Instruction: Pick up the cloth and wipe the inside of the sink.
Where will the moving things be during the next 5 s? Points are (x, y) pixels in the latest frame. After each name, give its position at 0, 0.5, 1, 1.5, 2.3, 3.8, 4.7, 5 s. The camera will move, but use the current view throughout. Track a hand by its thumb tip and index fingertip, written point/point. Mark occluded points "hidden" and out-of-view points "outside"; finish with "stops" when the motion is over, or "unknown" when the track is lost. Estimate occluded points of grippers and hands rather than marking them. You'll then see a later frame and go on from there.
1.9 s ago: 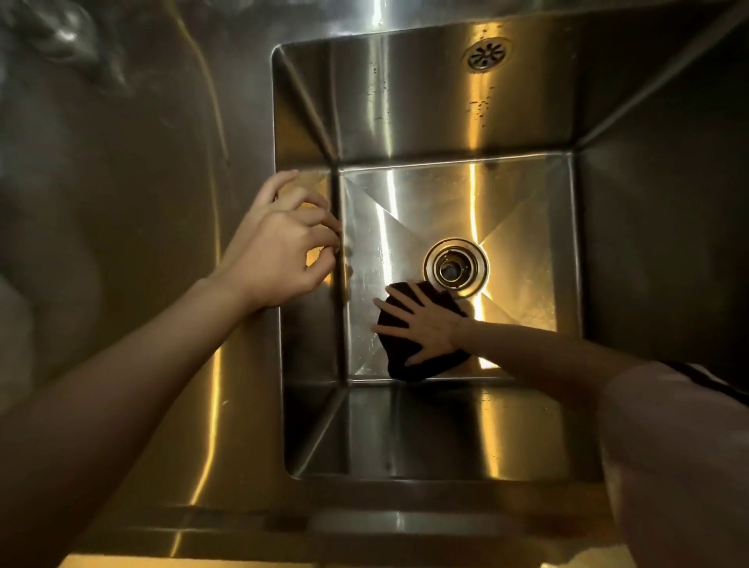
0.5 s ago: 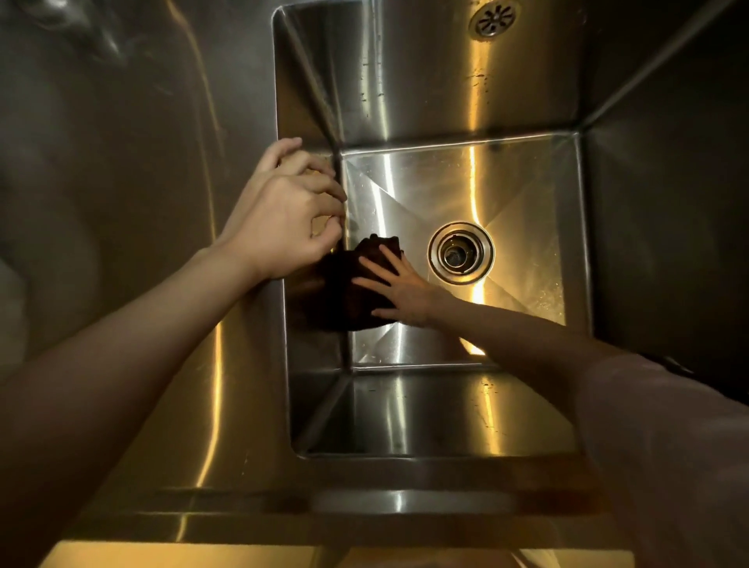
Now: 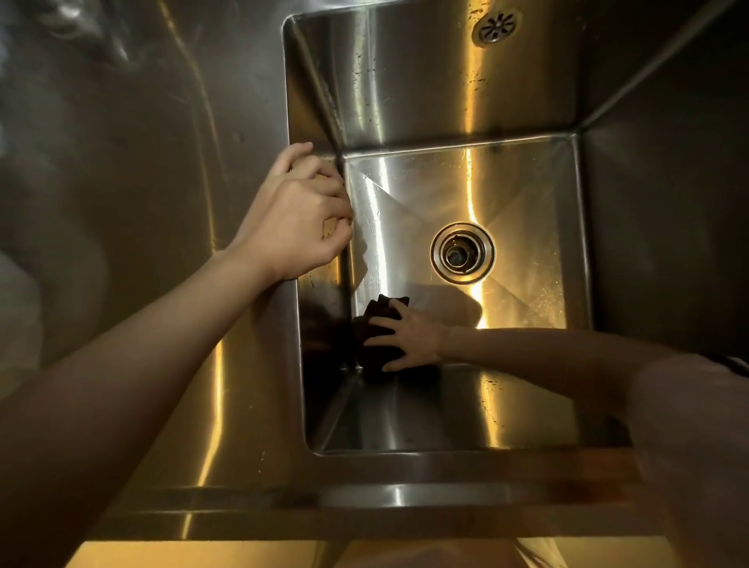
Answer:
dark maroon cloth: (386, 336) (391, 358) (387, 395) (406, 372) (446, 415) (510, 394) (583, 405) (555, 385)
left hand: (347, 212)/(347, 220) (349, 217)/(350, 223) (349, 217)/(350, 224) (351, 220)/(350, 225) (354, 224)/(351, 225) (426, 367)/(413, 359) (431, 372)/(421, 366) (479, 382)/(464, 382)
right hand: (385, 366)/(365, 337) (377, 361)/(367, 352) (372, 388)/(353, 375) (404, 372)/(388, 360) (467, 421)/(449, 407) (507, 387)/(470, 352) (595, 413)/(543, 372) (554, 385)/(516, 352)

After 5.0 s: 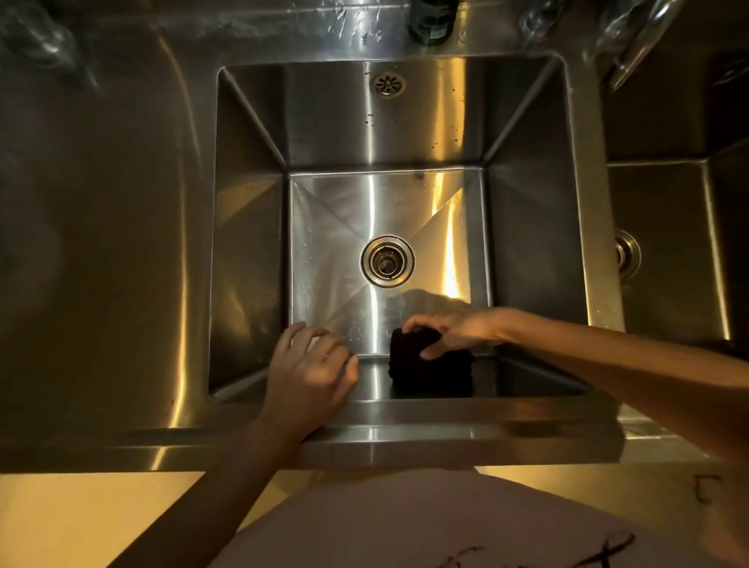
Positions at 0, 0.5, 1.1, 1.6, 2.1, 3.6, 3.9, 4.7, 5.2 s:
dark maroon cloth: (427, 362) (443, 348) (456, 359) (445, 349) (485, 359) (284, 347) (262, 344) (281, 319) (242, 292)
left hand: (348, 348)/(343, 350) (352, 354)/(346, 357) (352, 355)/(347, 357) (351, 355)/(346, 360) (348, 354)/(343, 359) (216, 364)/(203, 336) (217, 364)/(204, 337) (221, 363)/(205, 335) (225, 362)/(206, 336)
right hand: (424, 360)/(402, 336) (442, 346)/(429, 333) (461, 358)/(433, 336) (451, 340)/(449, 328) (487, 352)/(470, 333) (291, 328)/(281, 319) (271, 334)/(250, 325) (283, 312)/(271, 298) (241, 285)/(226, 267)

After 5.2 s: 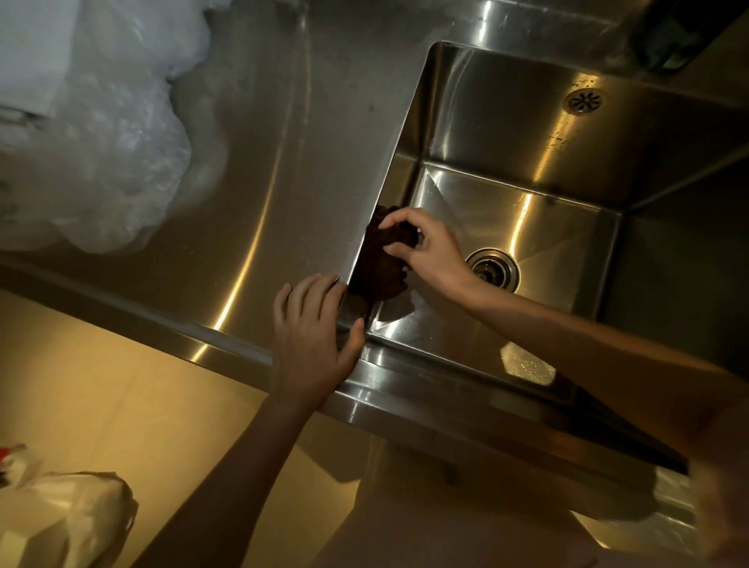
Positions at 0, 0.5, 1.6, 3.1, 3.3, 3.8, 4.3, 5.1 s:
dark maroon cloth: (386, 255) (383, 273) (396, 234) (416, 175) (415, 194) (433, 117) (423, 174) (428, 148)
left hand: (357, 316)/(341, 285) (354, 316)/(340, 283) (370, 192)/(367, 173) stops
right hand: (386, 250)/(383, 228) (394, 267)/(386, 250) (401, 232)/(394, 210) (416, 169)/(414, 146) (416, 192)/(413, 171) (434, 105)/(429, 77) (421, 173)/(423, 148) (422, 148)/(442, 117)

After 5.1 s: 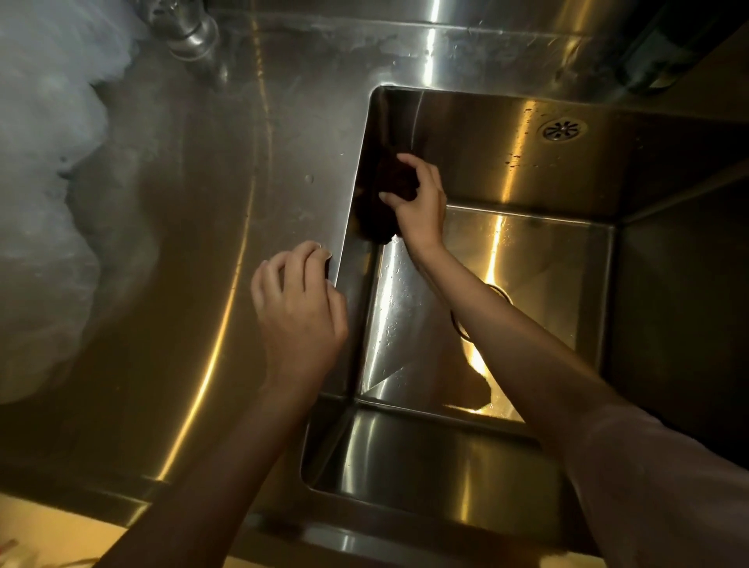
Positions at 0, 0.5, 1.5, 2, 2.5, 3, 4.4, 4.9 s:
dark maroon cloth: (390, 197) (401, 163) (469, 148) (482, 187) (543, 148) (524, 197) (672, 150) (589, 217)
right hand: (383, 198)/(401, 161) (386, 170)/(405, 149) (451, 149)/(481, 152) (481, 182)/(507, 182) (526, 148)/(559, 150) (526, 190)/(552, 190) (671, 150)/(713, 153) (603, 208)/(629, 207)

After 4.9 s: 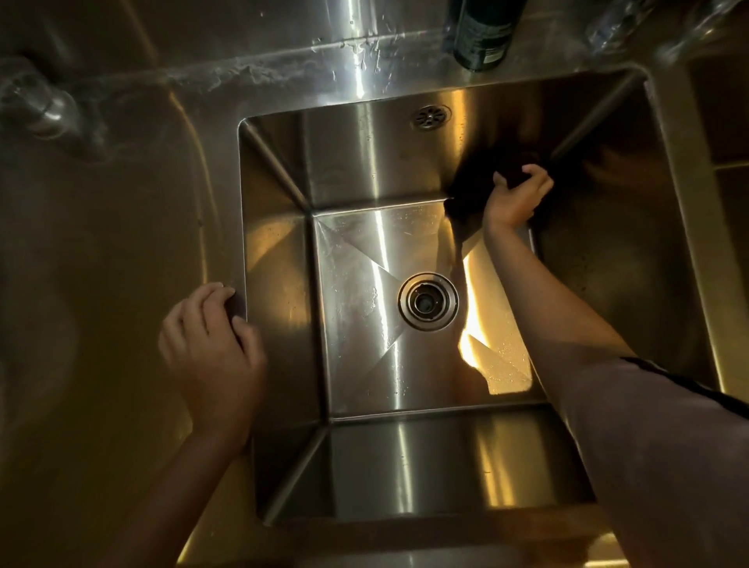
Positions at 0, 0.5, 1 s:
dark maroon cloth: (491, 187) (583, 109) (512, 187)
right hand: (500, 176)/(521, 170) (558, 127)/(588, 98) (508, 185)/(527, 178)

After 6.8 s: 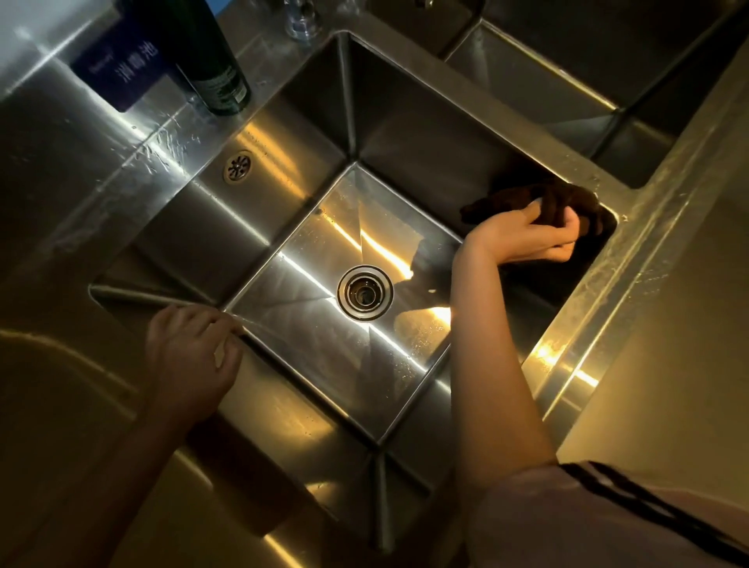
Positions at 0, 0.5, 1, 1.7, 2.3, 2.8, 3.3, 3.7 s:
dark maroon cloth: hidden hidden (452, 239) (395, 218) (351, 200) (321, 213) (336, 208) (295, 248)

